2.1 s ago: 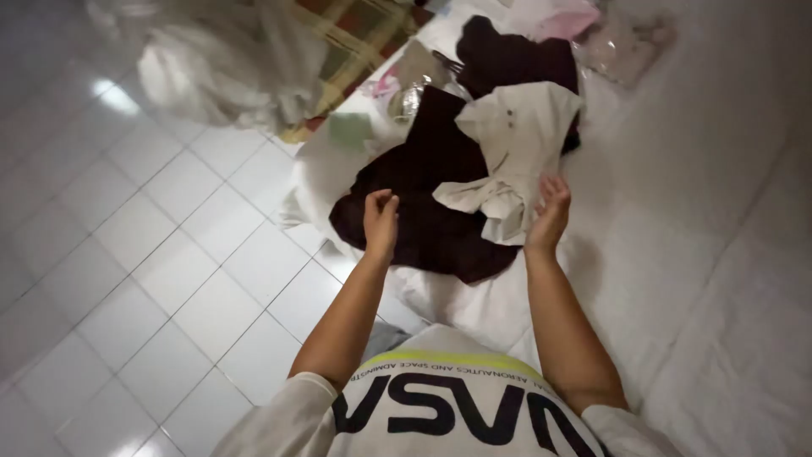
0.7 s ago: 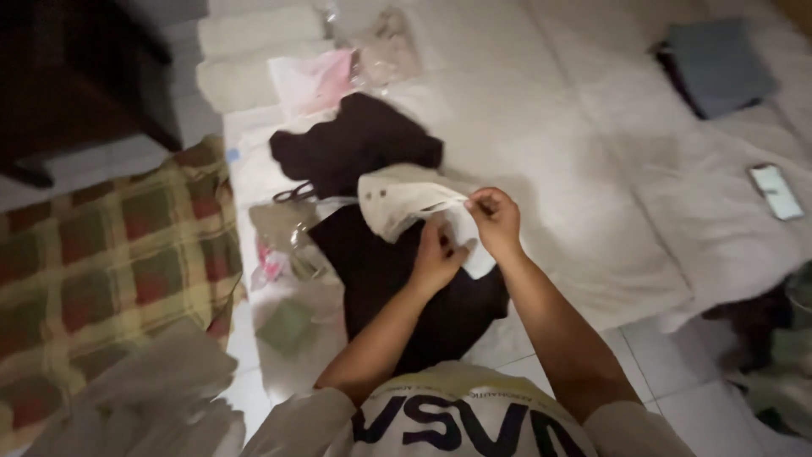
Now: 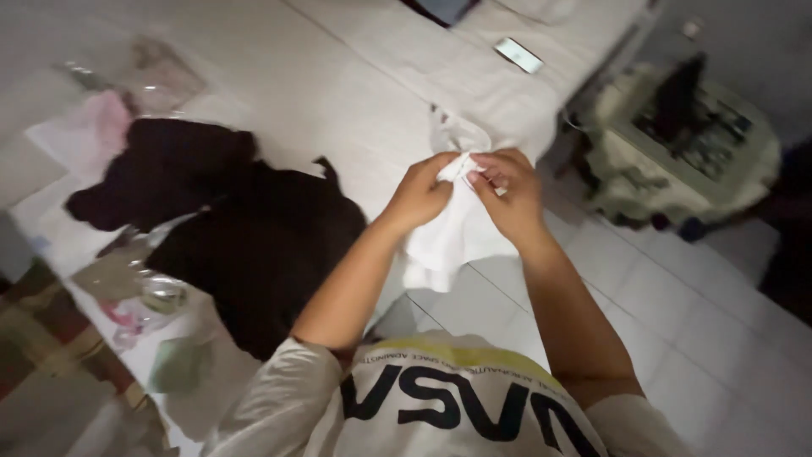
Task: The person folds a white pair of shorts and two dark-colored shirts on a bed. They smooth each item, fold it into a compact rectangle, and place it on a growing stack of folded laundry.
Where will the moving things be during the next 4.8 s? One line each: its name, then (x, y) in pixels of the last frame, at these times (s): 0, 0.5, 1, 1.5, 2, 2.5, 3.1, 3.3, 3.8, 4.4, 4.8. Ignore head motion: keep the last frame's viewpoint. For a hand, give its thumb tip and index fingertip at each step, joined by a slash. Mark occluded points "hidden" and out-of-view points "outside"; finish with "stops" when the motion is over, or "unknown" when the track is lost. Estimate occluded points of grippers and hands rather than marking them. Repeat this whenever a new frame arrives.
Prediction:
white shorts: (450, 222) (563, 330) (650, 373) (630, 356) (652, 336) (670, 343) (670, 348) (659, 340) (638, 337) (683, 349) (697, 355)
left hand: (443, 189)/(463, 162) (588, 267)/(608, 243) (693, 331)/(695, 309) (725, 350)/(720, 342) (686, 282)/(684, 283) (717, 286)/(717, 285) (709, 267)/(723, 269) (673, 243)/(682, 243) (656, 243)/(659, 238) (700, 334)/(714, 326) (729, 326)/(734, 328)
right hand: (469, 175)/(474, 157) (611, 276)/(612, 275) (713, 328)/(704, 329) (727, 360)/(718, 354) (725, 351)/(710, 349) (749, 375)/(737, 371) (713, 367)/(737, 343) (713, 359)/(719, 343) (670, 334)/(685, 317) (751, 329)/(716, 300) (765, 333)/(735, 305)

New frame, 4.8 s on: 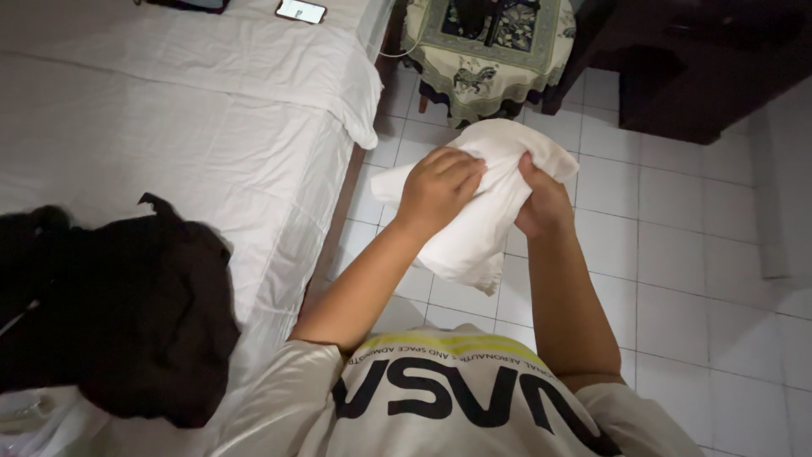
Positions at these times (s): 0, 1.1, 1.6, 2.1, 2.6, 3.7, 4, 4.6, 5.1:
white shorts: (482, 203) (530, 191) (495, 211) (541, 257) (621, 325) (806, 375) (804, 367) (758, 352) (759, 356)
left hand: (482, 166)/(483, 165) (490, 120)/(508, 92) (557, 164)/(566, 171) (586, 236)/(601, 245) (700, 300)/(725, 281) outside outside outside outside
right hand: (525, 158)/(511, 147) (557, 153)/(558, 140) (570, 165)/(579, 167) (627, 249)/(620, 285) (712, 349)/(728, 336) outside outside outside (801, 417)/outside

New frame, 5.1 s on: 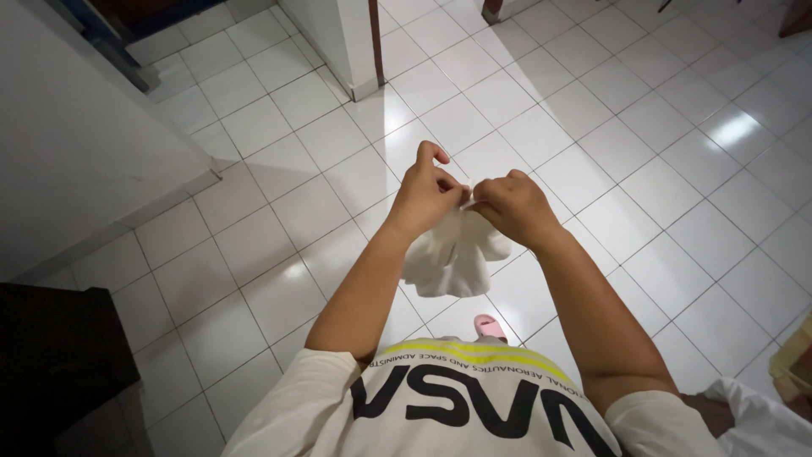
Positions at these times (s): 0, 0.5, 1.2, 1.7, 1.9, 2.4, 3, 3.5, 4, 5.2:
white shorts: (453, 249) (464, 257) (478, 247) (483, 252) (479, 250) (464, 222) (434, 220) (460, 203) (493, 211) (640, 132)
left hand: (463, 193)/(445, 165) (468, 194)/(459, 167) (487, 191)/(480, 133) (491, 195)/(496, 151) (495, 196)/(482, 167) (444, 132)/(415, 159) (389, 164)/(380, 174) (386, 184)/(392, 183) (401, 172)/(406, 172) (564, 61)/(562, 37)
right hand: (472, 203)/(477, 199) (482, 204)/(479, 183) (506, 198)/(505, 193) (511, 201)/(506, 179) (517, 196)/(504, 194) (534, 189)/(533, 202) (519, 199)/(529, 191) (565, 166)/(558, 160) (615, 171)/(598, 166) (754, 114)/(803, 96)

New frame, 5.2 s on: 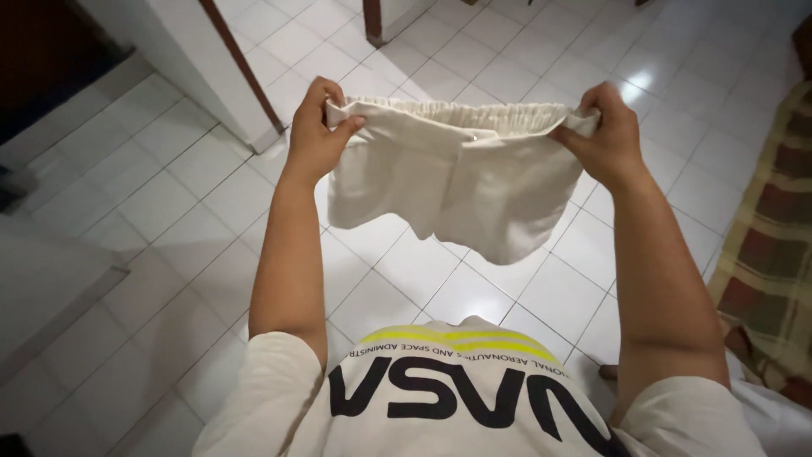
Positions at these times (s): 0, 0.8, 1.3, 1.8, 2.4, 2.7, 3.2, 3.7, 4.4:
white shorts: (454, 175) (506, 174) (523, 159) (517, 279) outside outside outside outside outside
left hand: (358, 124)/(339, 107) (450, 102)/(443, 101) (455, 79)/(450, 79) (513, 187)/(505, 184) outside outside outside outside unknown
right hand: (555, 132)/(584, 112) (576, 149)/(595, 141) (616, 167)/(652, 170) (611, 325)/(634, 345) outside outside outside outside unknown

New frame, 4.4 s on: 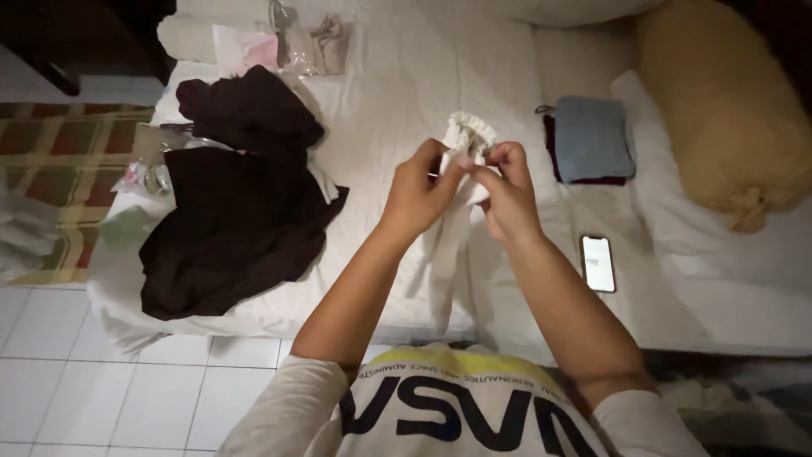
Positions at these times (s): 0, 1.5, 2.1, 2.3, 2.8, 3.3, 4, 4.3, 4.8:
white shorts: (457, 203) (441, 180) (440, 109) (441, 175) (443, 220) (442, 223) (442, 223) (442, 223) (440, 238)
left hand: (465, 162)/(452, 161) (408, 121)/(392, 111) (400, 143)/(406, 123) (403, 207)/(411, 200) (402, 288)/(417, 278) (406, 256)/(411, 235) (430, 201)/(431, 181) (423, 206)/(416, 189) (454, 215)/(451, 197)
right hand: (472, 163)/(495, 157) (470, 132)/(486, 103) (464, 143)/(453, 121) (457, 216)/(447, 198) (456, 292)/(448, 274) (464, 253)/(462, 233) (449, 207)/(454, 191) (472, 192)/(478, 178) (480, 197)/(488, 192)

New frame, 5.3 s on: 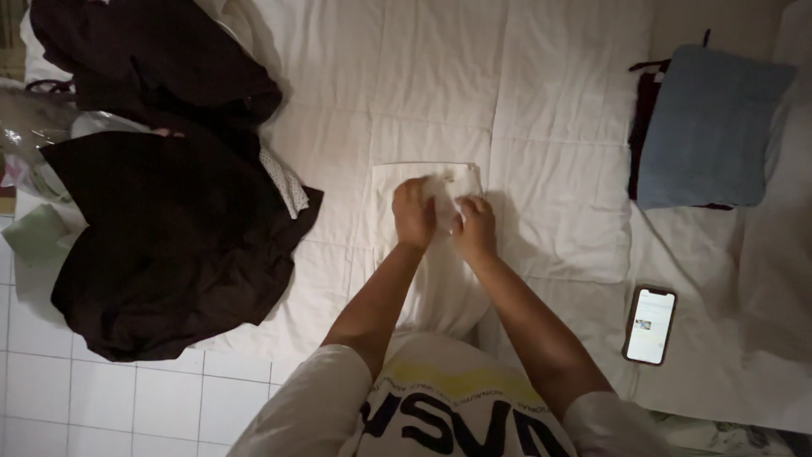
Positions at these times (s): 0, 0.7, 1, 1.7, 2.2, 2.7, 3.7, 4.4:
white shorts: (431, 244) (432, 241) (432, 241) (432, 241) (438, 236) (432, 213) stops
left hand: (433, 199)/(426, 177) (413, 200)/(401, 171) (451, 240)/(453, 210) (406, 272)/(407, 245) (382, 312)/(407, 298) (395, 255)/(386, 258) (394, 190)/(386, 199) (416, 208)/(411, 177)
right hand: (457, 215)/(455, 202) (455, 223)/(476, 193) (452, 240)/(463, 210) (446, 290)/(453, 260) (469, 326)/(451, 297) (451, 272)/(464, 259) (465, 198)/(477, 193) (442, 216)/(447, 186)

